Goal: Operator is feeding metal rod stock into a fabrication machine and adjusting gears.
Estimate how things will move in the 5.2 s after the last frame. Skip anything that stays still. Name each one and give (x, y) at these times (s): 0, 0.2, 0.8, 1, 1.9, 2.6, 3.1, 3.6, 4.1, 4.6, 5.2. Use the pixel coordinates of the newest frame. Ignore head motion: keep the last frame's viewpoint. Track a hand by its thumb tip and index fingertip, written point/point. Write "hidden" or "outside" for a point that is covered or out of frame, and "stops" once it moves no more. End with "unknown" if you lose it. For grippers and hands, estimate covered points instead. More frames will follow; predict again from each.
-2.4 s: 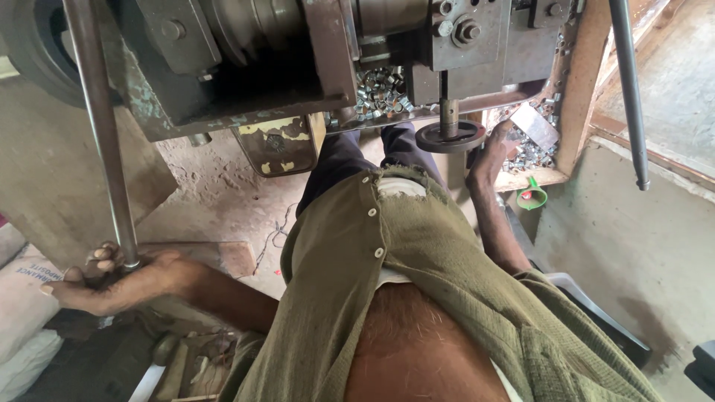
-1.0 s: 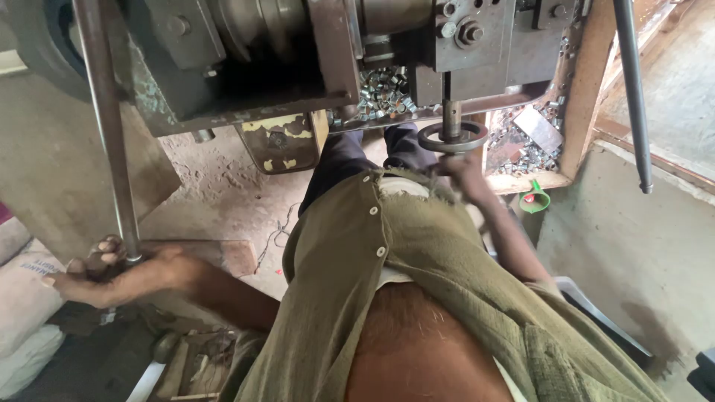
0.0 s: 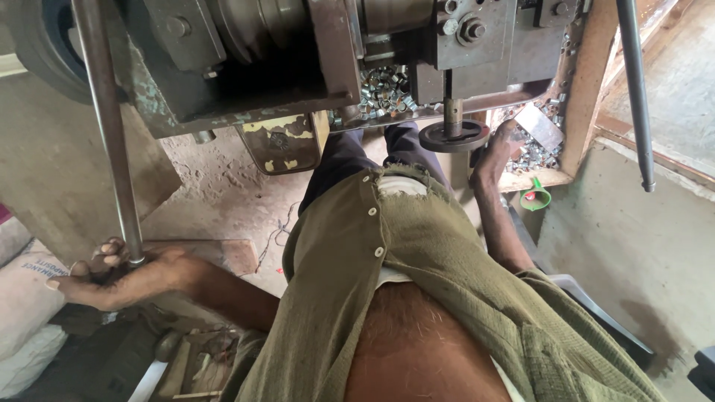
left hand: (69, 294)/(65, 262) (97, 294)/(57, 277) (104, 295)/(54, 282) (160, 264)/(74, 283) (91, 291)/(58, 276) (81, 298)/(54, 272) (166, 268)/(67, 284) (155, 270)/(72, 284) (86, 298)/(53, 278) (122, 278)/(58, 283) (173, 264)/(72, 288)
right hand: (515, 127)/(479, 144) (515, 126)/(476, 141) (454, 138)/(446, 141) (432, 151)/(426, 157) (436, 147)/(430, 147) (519, 126)/(475, 129) (439, 139)/(434, 149) (421, 152)/(417, 153) (455, 151)/(451, 144) (490, 133)/(465, 143) (513, 138)/(516, 143)

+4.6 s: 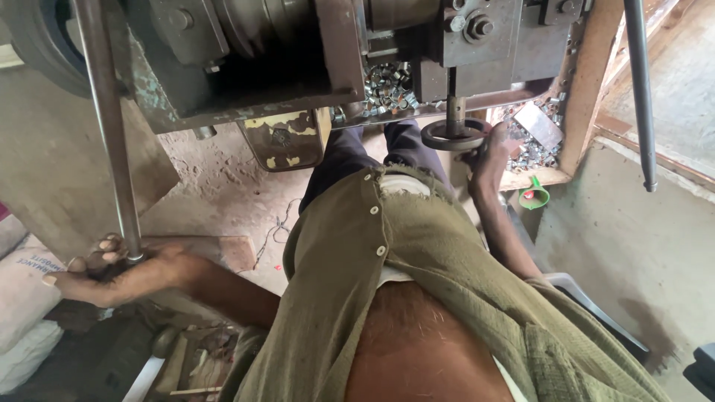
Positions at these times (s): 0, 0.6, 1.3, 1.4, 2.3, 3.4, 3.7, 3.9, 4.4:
left hand: (119, 274)/(55, 278) (171, 260)/(69, 283) (177, 258)/(73, 282) (172, 259)/(82, 283) (130, 279)/(45, 281) (147, 273)/(58, 281) (172, 255)/(72, 285) (144, 248)/(86, 286) (150, 273)/(55, 287)
right hand: (492, 131)/(466, 141) (515, 136)/(518, 141) (451, 156)/(439, 154) (427, 146)/(423, 147) (455, 145)/(444, 148) (424, 145)/(425, 143) (463, 150)/(456, 156) (428, 144)/(426, 140) (466, 150)/(459, 141)

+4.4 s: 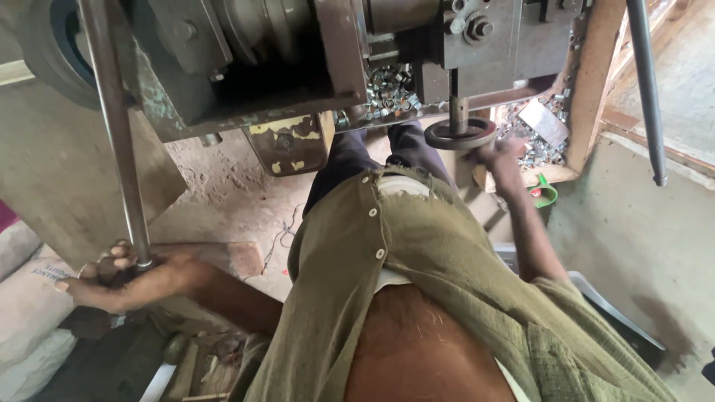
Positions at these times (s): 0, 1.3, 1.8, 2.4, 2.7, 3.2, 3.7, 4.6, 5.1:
long shiny steel lever: (118, 133) (128, 134) (139, 139) (129, 138) (131, 136) (130, 136) (132, 135) (136, 141) (129, 138)
left hand: (159, 271)/(67, 284) (165, 258)/(84, 282) (142, 243)/(92, 281) (132, 260)/(82, 282) (171, 261)/(85, 283) (166, 265)/(81, 286) (160, 265)/(91, 286) (157, 252)/(103, 290) (182, 262)/(91, 288)
right hand: (471, 148)/(464, 140) (512, 123)/(484, 140) (479, 152)/(466, 150) (443, 152)/(437, 149) (445, 141)/(446, 139) (521, 131)/(493, 133) (529, 127)/(526, 135) (434, 152)/(431, 152) (467, 157)/(460, 155)

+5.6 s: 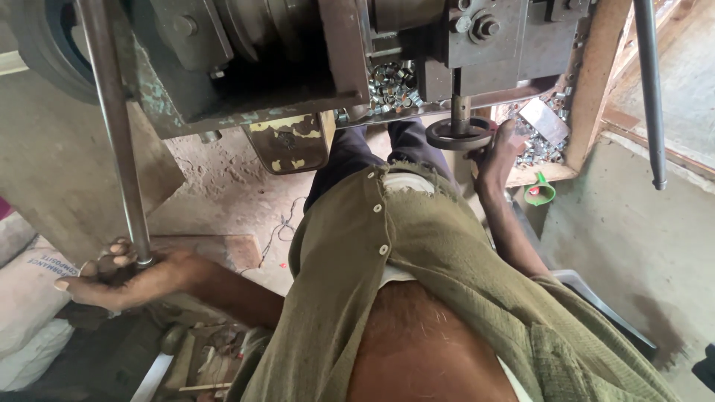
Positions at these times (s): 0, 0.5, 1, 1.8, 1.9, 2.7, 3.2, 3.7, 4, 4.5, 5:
long shiny steel lever: (120, 132) (118, 135) (126, 136) (121, 138) (123, 137) (128, 134) (124, 139) (127, 138) (134, 140) (115, 139) (122, 138)
left hand: (148, 262)/(72, 285) (121, 247)/(71, 283) (137, 261)/(81, 285) (135, 247)/(84, 290) (127, 255)/(76, 288) (127, 249)/(82, 287) (123, 256)/(83, 290) (138, 258)/(88, 287) (146, 257)/(99, 291) (162, 273)/(81, 295) (122, 268)/(69, 291)
right hand: (507, 126)/(477, 134) (525, 118)/(518, 125) (443, 141)/(447, 135) (447, 142)/(438, 129) (446, 150)/(441, 136) (528, 125)/(515, 124) (508, 125)/(494, 126) (474, 154)/(462, 154) (454, 137)/(449, 135) (467, 140)/(464, 130) (522, 127)/(500, 124)

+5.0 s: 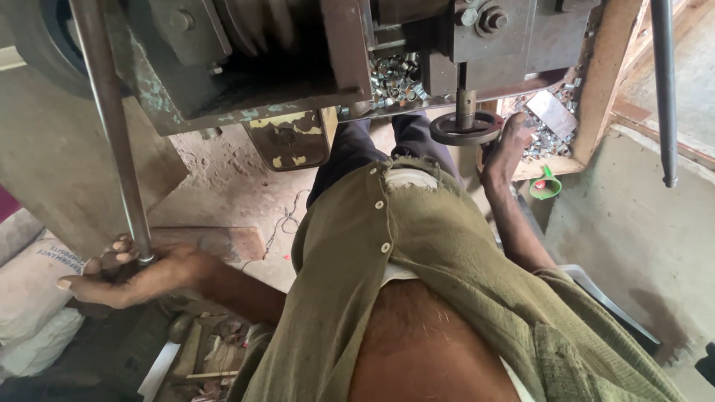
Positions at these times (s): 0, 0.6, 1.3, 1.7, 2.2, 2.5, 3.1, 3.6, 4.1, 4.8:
left hand: (118, 262)/(65, 286) (156, 258)/(79, 279) (134, 248)/(79, 282) (151, 254)/(78, 283) (173, 258)/(75, 278) (149, 273)/(75, 280) (125, 254)/(73, 277) (179, 254)/(81, 272) (133, 243)/(94, 283) (170, 258)/(72, 278)
right hand: (527, 121)/(504, 118) (533, 114)/(508, 126) (447, 151)/(439, 154) (450, 138)/(444, 138) (448, 141)/(439, 148) (539, 121)/(525, 117) (543, 113)/(535, 116) (455, 133)/(451, 136) (460, 125)/(454, 121) (452, 141)/(446, 141)

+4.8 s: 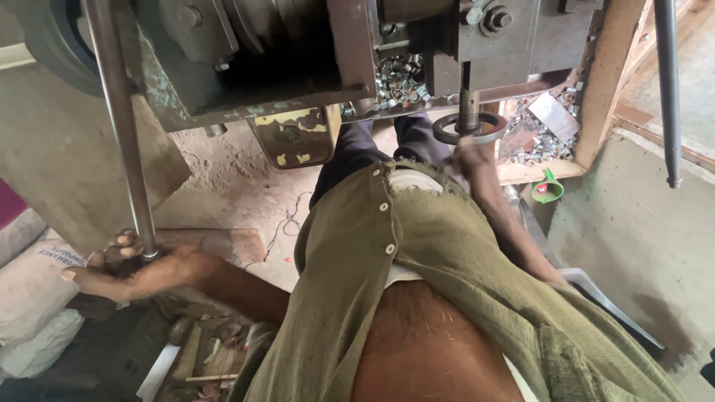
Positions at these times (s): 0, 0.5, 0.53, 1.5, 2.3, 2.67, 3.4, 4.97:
long shiny steel lever: (124, 128) (124, 133) (124, 133) (141, 132) (239, 147) (277, 149) (301, 128) hidden
dark metal handwheel with crank handle: (469, 127) (468, 127) (469, 126) (480, 133) (504, 138) stops
left hand: (176, 255)/(80, 273) (131, 262)/(78, 276) (131, 259)/(79, 276) (148, 268)/(98, 266) (249, 225)/(238, 216) (296, 188)/(273, 169) (321, 147)/(287, 106) (304, 95)/(294, 68)
right hand: (455, 143)/(449, 143) (537, 118)/(509, 118) (536, 117)/(504, 121) (451, 152)/(445, 144) (502, 141)/(506, 139) (522, 156)/(524, 165) (534, 196)/(525, 183) (480, 187)/(480, 182)

